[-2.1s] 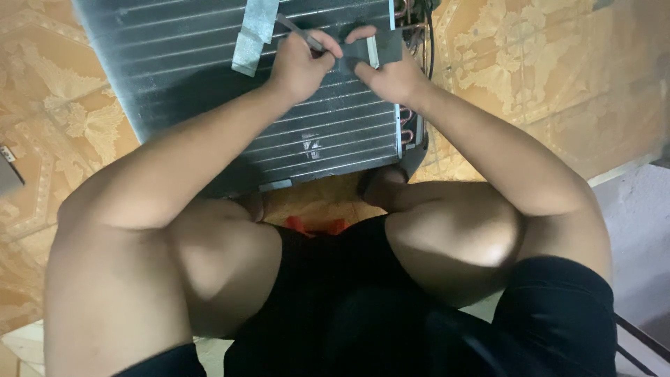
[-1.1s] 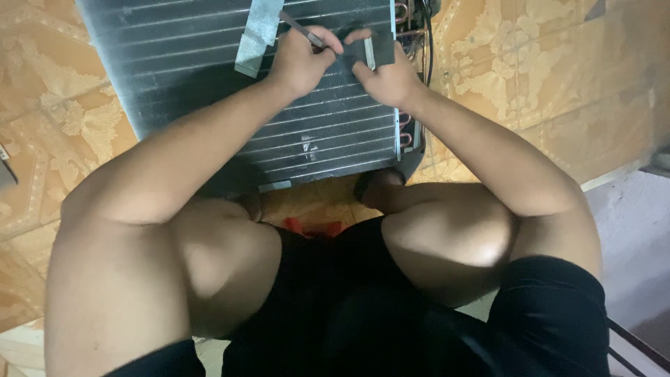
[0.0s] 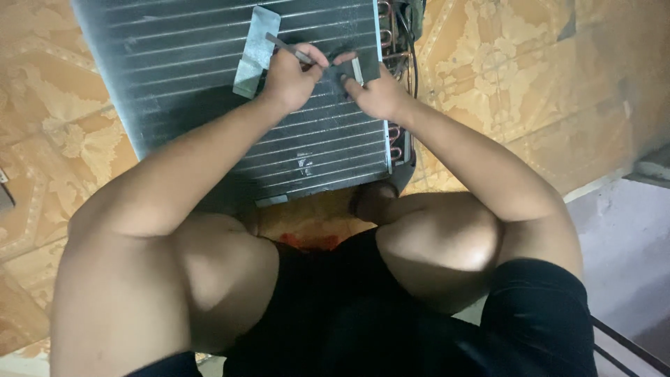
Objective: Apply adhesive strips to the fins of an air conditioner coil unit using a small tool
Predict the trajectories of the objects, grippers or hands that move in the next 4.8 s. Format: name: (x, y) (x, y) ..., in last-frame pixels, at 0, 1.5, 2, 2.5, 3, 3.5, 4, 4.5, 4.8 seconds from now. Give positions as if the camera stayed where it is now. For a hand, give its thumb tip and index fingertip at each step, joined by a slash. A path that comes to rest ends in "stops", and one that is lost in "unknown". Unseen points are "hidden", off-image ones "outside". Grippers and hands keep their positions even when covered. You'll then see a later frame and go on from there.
metal tweezers: (295, 52) (302, 52) (314, 39) (315, 52) (282, 74) (280, 116) stops
bent galvanized metal strip: (256, 51) (256, 51) (256, 51) (256, 51) (257, 57) (257, 61) (267, 51) (273, 56) (267, 59)
stepped metal strip with blue mark: (355, 70) (350, 66) (357, 66) (374, 64) (376, 80) (366, 90) (356, 81) (374, 54) (352, 55)
left hand: (321, 65)/(328, 66) (324, 62)/(322, 66) (317, 57)/(313, 73) (312, 61)/(301, 78) (296, 79)/(293, 70) (270, 55)/(244, 28) (265, 59)/(247, 31) (271, 63)/(275, 45) (267, 64)/(274, 54)
right hand: (345, 78)/(334, 62) (342, 75)/(333, 59) (346, 77)/(333, 57) (363, 57)/(352, 57) (362, 68)/(356, 67) (362, 91)/(372, 77) (353, 91)/(357, 71) (362, 46)/(350, 38) (337, 55)/(339, 60)

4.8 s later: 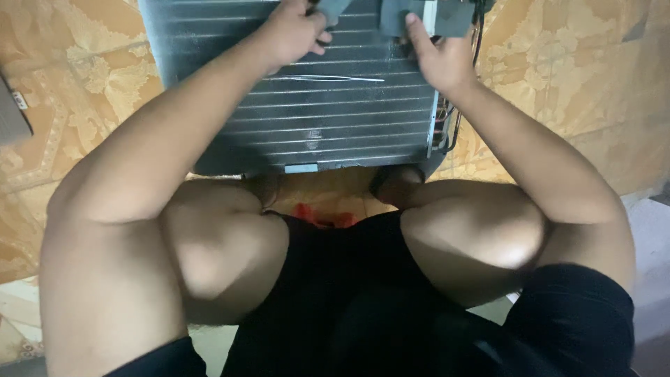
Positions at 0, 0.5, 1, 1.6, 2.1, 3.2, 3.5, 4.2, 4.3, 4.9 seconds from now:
bent galvanized metal strip: (330, 10) (306, 53) (305, 49) stops
stepped metal strip with blue mark: (427, 18) (380, 29) (374, 34) (371, 35) (367, 37) (375, 35) (369, 38) (366, 37) (366, 40) (374, 38)
left hand: (326, 16)/(334, 6) (302, 57)/(314, 42) (295, 51)/(310, 44) (298, 50)/(309, 33) (301, 54)/(312, 42) (298, 48)/(311, 35) (300, 47)/(311, 34) (297, 48)/(314, 40) (296, 47)/(315, 38) (296, 48)/(309, 44)
right hand: (411, 16)/(410, 22) (361, 42)/(367, 15) (356, 49)/(364, 19) (354, 53)/(362, 19) (353, 54)/(359, 22) (358, 47)/(363, 26) (355, 53)/(356, 29) (351, 53)/(352, 27) (351, 54)/(355, 31) (354, 52)/(365, 28)

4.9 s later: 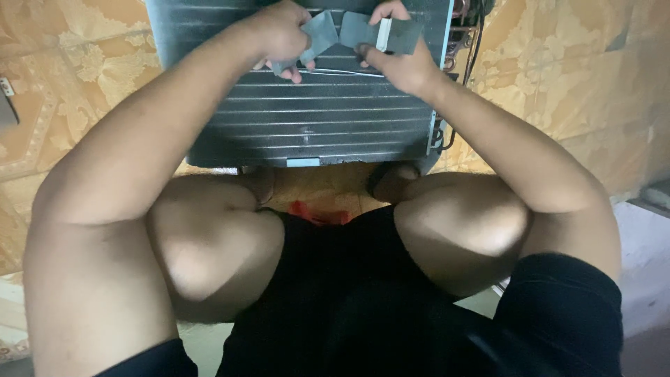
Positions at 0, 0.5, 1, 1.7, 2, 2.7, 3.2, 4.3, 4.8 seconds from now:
bent galvanized metal strip: (313, 41) (313, 42) (313, 43) (314, 44) (311, 32) (319, 42) (319, 40) (319, 40) (342, 84)
stepped metal strip with blue mark: (382, 35) (381, 34) (380, 35) (375, 36) (383, 26) (369, 35) (369, 35) (367, 33) (458, 15)
left hand: (304, 41)/(316, 39) (304, 42)/(319, 43) (307, 44)/(318, 41) (308, 45)/(320, 35) (301, 38)/(316, 25) (309, 47)/(322, 30) (308, 50)/(322, 36) (317, 47)/(326, 31) (347, 91)/(356, 82)
right hand: (362, 47)/(374, 24) (363, 47)/(373, 23) (361, 47)/(370, 25) (359, 48)/(355, 17) (367, 39)/(366, 8) (361, 51)/(354, 17) (358, 50)/(355, 16) (356, 46)/(351, 14) (442, 15)/outside

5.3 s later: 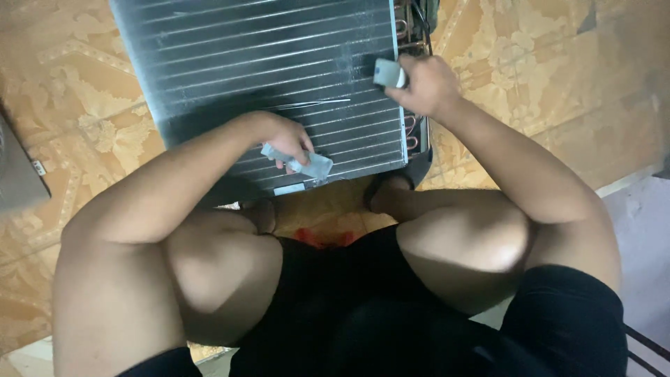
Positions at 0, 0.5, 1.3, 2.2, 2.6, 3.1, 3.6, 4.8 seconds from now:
metal tweezers: (300, 103) (300, 103) (300, 103) (300, 103) (300, 103) (300, 103) (300, 103) (355, 64)
bent galvanized metal strip: (298, 160) (293, 151) (292, 149) (292, 148) (291, 147) (292, 150) (267, 57) (285, 39)
stepped metal strip with blue mark: (397, 75) (385, 71) (381, 72) (368, 66) (363, 60) (346, 53) (355, 52) (355, 52)
left hand: (307, 166)/(313, 161) (306, 154)/(304, 157) (302, 149)/(302, 155) (300, 147)/(305, 149) (300, 146)/(303, 149) (277, 162)/(305, 146) (266, 93)/(276, 53) (276, 60)/(283, 37)
right hand: (388, 90)/(402, 82) (378, 84)/(390, 71) (366, 89)/(378, 64) (364, 84)/(364, 54) (363, 76)/(360, 45) (346, 71)/(338, 34) (333, 109)/(331, 105) (335, 73)/(330, 66)

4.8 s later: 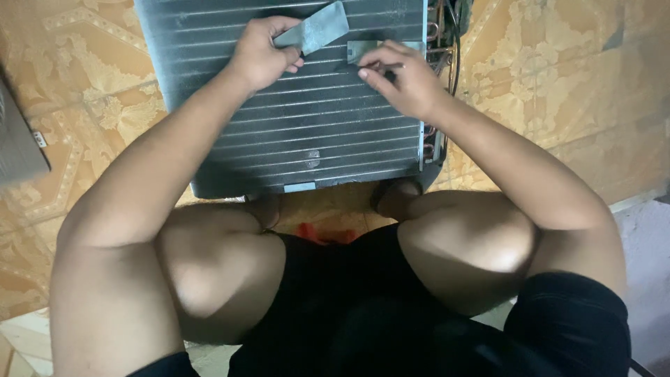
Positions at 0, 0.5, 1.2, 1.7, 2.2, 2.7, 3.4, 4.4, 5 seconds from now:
metal tweezers: (385, 67) (371, 66) (360, 66) (360, 67) (356, 73) (357, 74) (360, 75) (360, 71) (371, 57)
bent galvanized metal strip: (311, 31) (299, 36) (301, 45) (301, 52) (301, 56) (297, 52) stops
left hand: (299, 52)/(308, 29) (291, 28)/(291, 34) (294, 39)/(304, 23) (297, 45)/(310, 28) (296, 61)/(307, 41) (295, 59)/(300, 39) stops
right hand: (361, 73)/(357, 65) (346, 69)/(346, 67) (337, 72)/(336, 70) (337, 73)/(336, 73) (338, 83)/(333, 71) (341, 80)/(337, 74) (340, 80)/(336, 74) (339, 80)/(337, 73) (347, 66)/(346, 64)

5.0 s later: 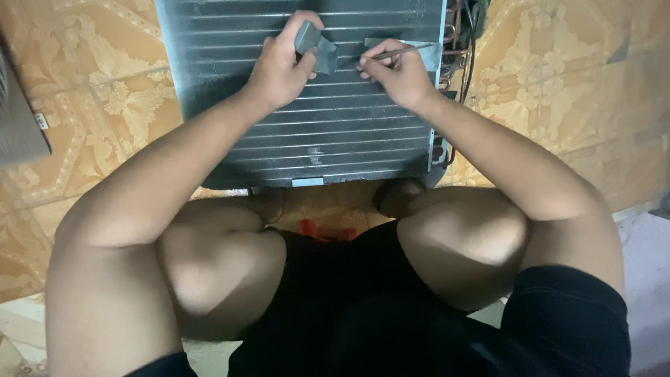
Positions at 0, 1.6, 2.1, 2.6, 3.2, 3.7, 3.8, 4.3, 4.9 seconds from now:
metal tweezers: (389, 54) (437, 33) (441, 30) (448, 32) (403, 62) (382, 51) (375, 52) stops
bent galvanized metal strip: (315, 46) hidden hidden hidden (268, 48) (299, 34) (300, 28) (310, 36) (316, 42)
right hand: (363, 62)/(362, 60) (409, 33)/(410, 32) (411, 36)/(414, 27) (422, 27)/(413, 34) (369, 77)/(381, 79) (354, 58)/(353, 57) stops

